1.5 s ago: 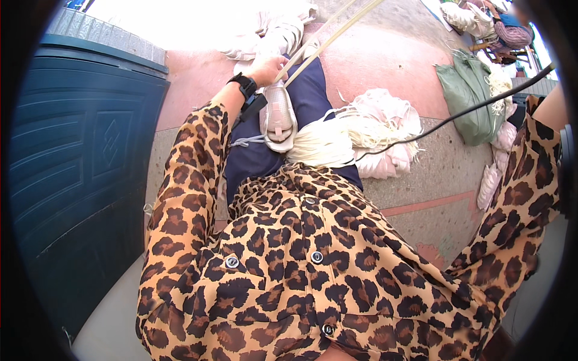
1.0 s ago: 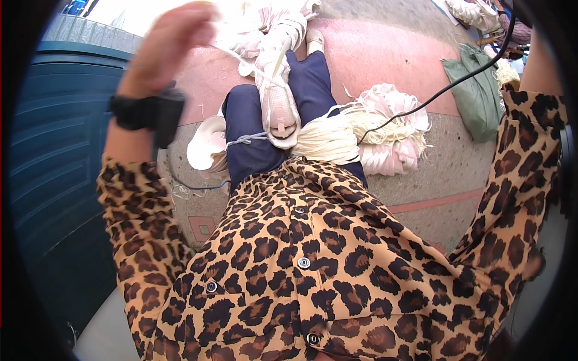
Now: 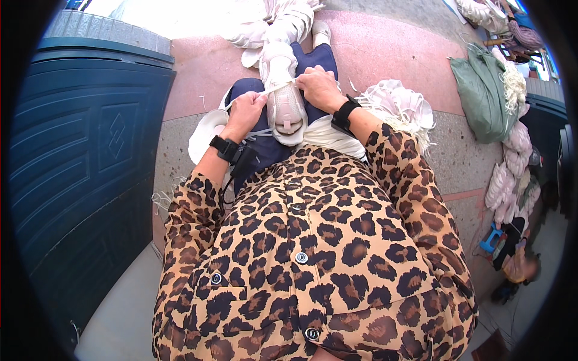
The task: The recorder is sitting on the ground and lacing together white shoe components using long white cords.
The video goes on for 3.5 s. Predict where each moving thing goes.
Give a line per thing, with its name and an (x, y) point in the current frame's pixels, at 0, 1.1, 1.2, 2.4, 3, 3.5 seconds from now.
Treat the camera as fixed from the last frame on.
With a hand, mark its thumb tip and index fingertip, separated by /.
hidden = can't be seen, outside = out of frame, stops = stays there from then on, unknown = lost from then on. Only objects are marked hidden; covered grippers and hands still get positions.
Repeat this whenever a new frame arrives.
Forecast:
white shoelace: (280, 87) (281, 84) (281, 84) (280, 86) (282, 85) (304, 82)
left hand: (262, 98)/(263, 102) (267, 86)/(265, 88) (267, 87)/(266, 88) (272, 101)/(265, 92) (269, 81)/(265, 60) (265, 84)/(263, 62)
right hand: (304, 85)/(301, 87) (296, 86)/(303, 86) (296, 86)/(303, 86) (298, 91)/(300, 88) (299, 79)/(296, 79) (505, 16)/(503, 15)

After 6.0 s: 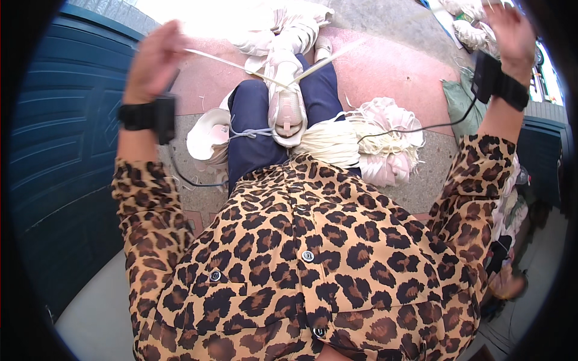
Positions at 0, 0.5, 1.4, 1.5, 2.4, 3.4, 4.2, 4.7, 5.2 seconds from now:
left hand: (170, 27)/(175, 32) (224, 79)/(227, 85) (273, 96)/(270, 99) (275, 98)/(269, 101) (284, 105)/(282, 100) (286, 105)/(284, 104) (277, 103)/(275, 103) (283, 106)/(281, 105) (283, 104)/(280, 105)

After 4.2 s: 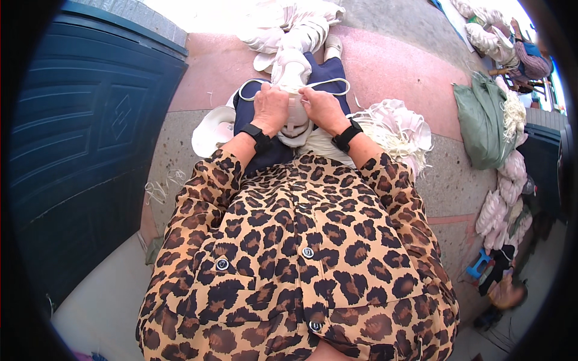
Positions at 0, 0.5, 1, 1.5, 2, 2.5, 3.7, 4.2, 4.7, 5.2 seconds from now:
left hand: (283, 100)/(281, 101) (289, 104)/(287, 103) (288, 102)/(286, 102) (291, 103)/(293, 103) (290, 98)/(292, 94) (292, 100)/(293, 91) (294, 41)/(294, 51) (280, 114)/(280, 107) (284, 109)/(281, 103) (238, 88)/(238, 93)
right hand: (305, 101)/(302, 93) (305, 100)/(302, 92) (305, 100)/(301, 92) (305, 101)/(301, 92) (303, 102)/(300, 91) (302, 105)/(299, 91) (303, 100)/(303, 100) (301, 101)/(298, 94) (296, 99)/(297, 89) (334, 64)/(328, 57)

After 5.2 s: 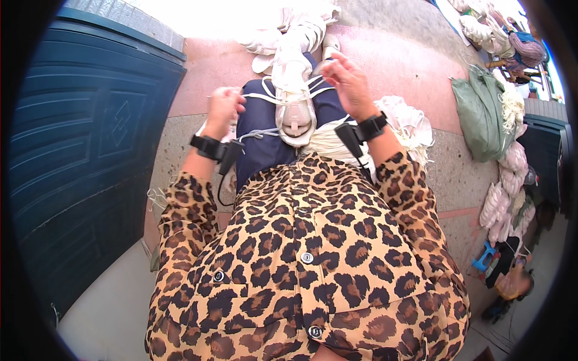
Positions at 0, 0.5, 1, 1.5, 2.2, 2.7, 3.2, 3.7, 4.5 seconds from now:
left hand: (239, 89)/(239, 94) (243, 91)/(251, 91) (141, 106)/(146, 107) (288, 100)/(279, 101) (283, 97)/(275, 97) (280, 99)/(272, 105) (284, 102)/(284, 107) (282, 89)/(281, 97) (147, 59)/(155, 53)
right hand: (335, 62)/(329, 56) (412, 97)/(416, 92) (439, 125)/(436, 123) (322, 87)/(322, 90) (313, 98)/(317, 99) (316, 102)/(317, 101) (325, 100)/(327, 100) (326, 103)/(327, 103) (337, 104)/(329, 99)

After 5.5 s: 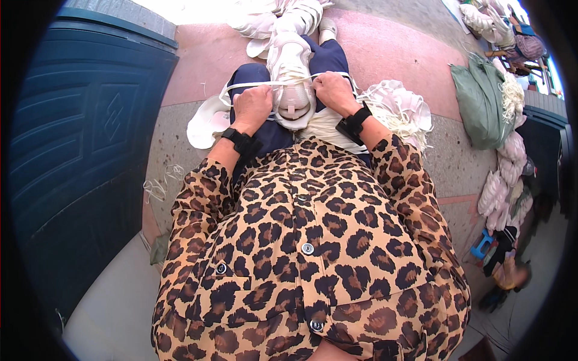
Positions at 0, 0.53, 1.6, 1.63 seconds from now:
white shoelace: (289, 82) (293, 82) (305, 68) (305, 67)
left hand: (269, 90)/(268, 93) (274, 90)/(270, 93) (296, 70)/(292, 69) (295, 70)/(292, 67)

